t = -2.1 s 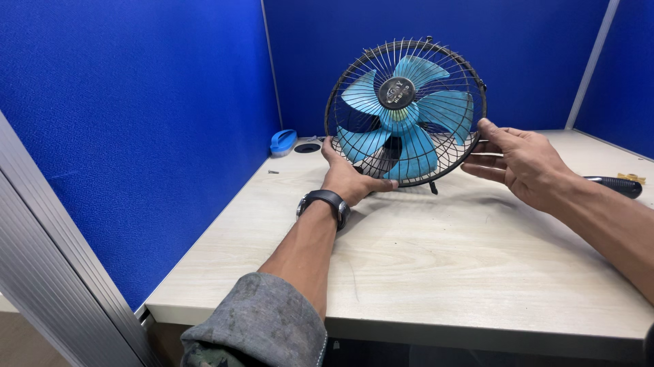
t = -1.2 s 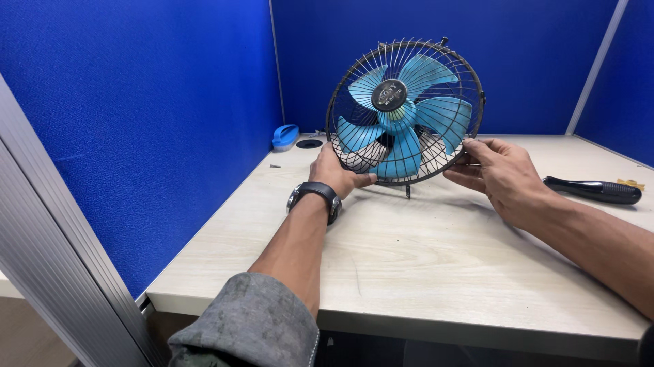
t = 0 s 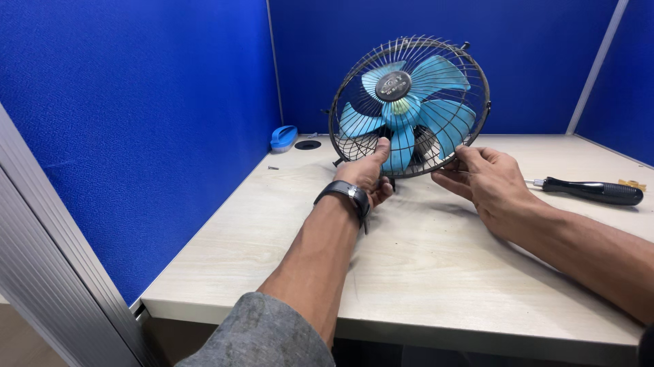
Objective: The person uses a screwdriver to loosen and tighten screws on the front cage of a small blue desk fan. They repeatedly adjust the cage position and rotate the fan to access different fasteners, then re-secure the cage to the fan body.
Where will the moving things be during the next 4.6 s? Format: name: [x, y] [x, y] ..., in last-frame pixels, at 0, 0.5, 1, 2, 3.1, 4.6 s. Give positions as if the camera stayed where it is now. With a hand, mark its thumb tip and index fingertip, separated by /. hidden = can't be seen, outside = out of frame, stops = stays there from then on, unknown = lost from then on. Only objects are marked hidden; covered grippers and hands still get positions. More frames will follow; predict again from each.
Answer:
left hand: [385, 136]/[382, 167] [374, 135]/[359, 163] [366, 136]/[357, 161] [383, 143]/[370, 171] [406, 135]/[400, 151] [412, 132]/[402, 146]
right hand: [462, 149]/[451, 159] [443, 167]/[432, 177] [507, 109]/[490, 125] [462, 126]/[462, 140] [467, 143]/[457, 160] [427, 200]/[451, 197]

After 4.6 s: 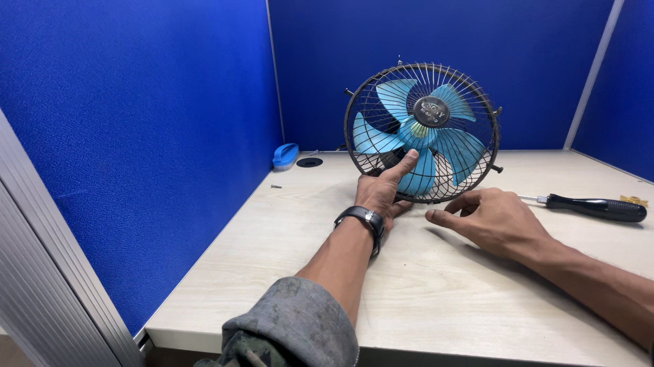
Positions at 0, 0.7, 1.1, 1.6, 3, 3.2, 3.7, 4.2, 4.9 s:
left hand: [417, 155]/[405, 167] [410, 153]/[404, 172] [410, 155]/[403, 174] [408, 152]/[400, 171] [408, 152]/[401, 169] [408, 152]/[401, 169] [411, 154]/[404, 172] [406, 159]/[399, 175] [406, 161]/[361, 161]
right hand: [431, 222]/[455, 218] [426, 207]/[449, 213] [429, 207]/[450, 222] [429, 202]/[448, 213] [438, 202]/[445, 217] [440, 201]/[444, 214] [467, 192]/[464, 211] [503, 160]/[493, 163] [497, 169]/[486, 167]

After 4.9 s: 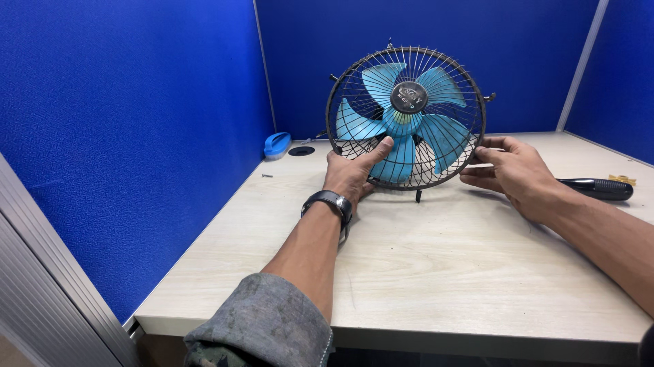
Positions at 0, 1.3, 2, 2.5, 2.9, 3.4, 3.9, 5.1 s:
small blue desk fan with black wire cage: [406, 118] [390, 123] [411, 123] [410, 124] [409, 125] [409, 122] [426, 122] [424, 125]
black-handled screwdriver: [578, 187] [578, 187] [578, 187] [578, 187] [578, 187] [578, 187] [578, 187] [532, 184]
left hand: [392, 145]/[348, 147] [343, 137]/[310, 140] [384, 143]/[342, 157] [381, 143]/[330, 143] [380, 143]/[327, 141] [380, 146]/[329, 139] [393, 148]/[341, 137] [389, 153]/[342, 139]
right hand: [484, 150]/[473, 149] [474, 133]/[462, 136] [494, 138]/[490, 126] [488, 147]/[487, 129] [490, 141]/[485, 133] [483, 137]/[475, 139] [502, 143]/[500, 142] [546, 195]/[548, 182]

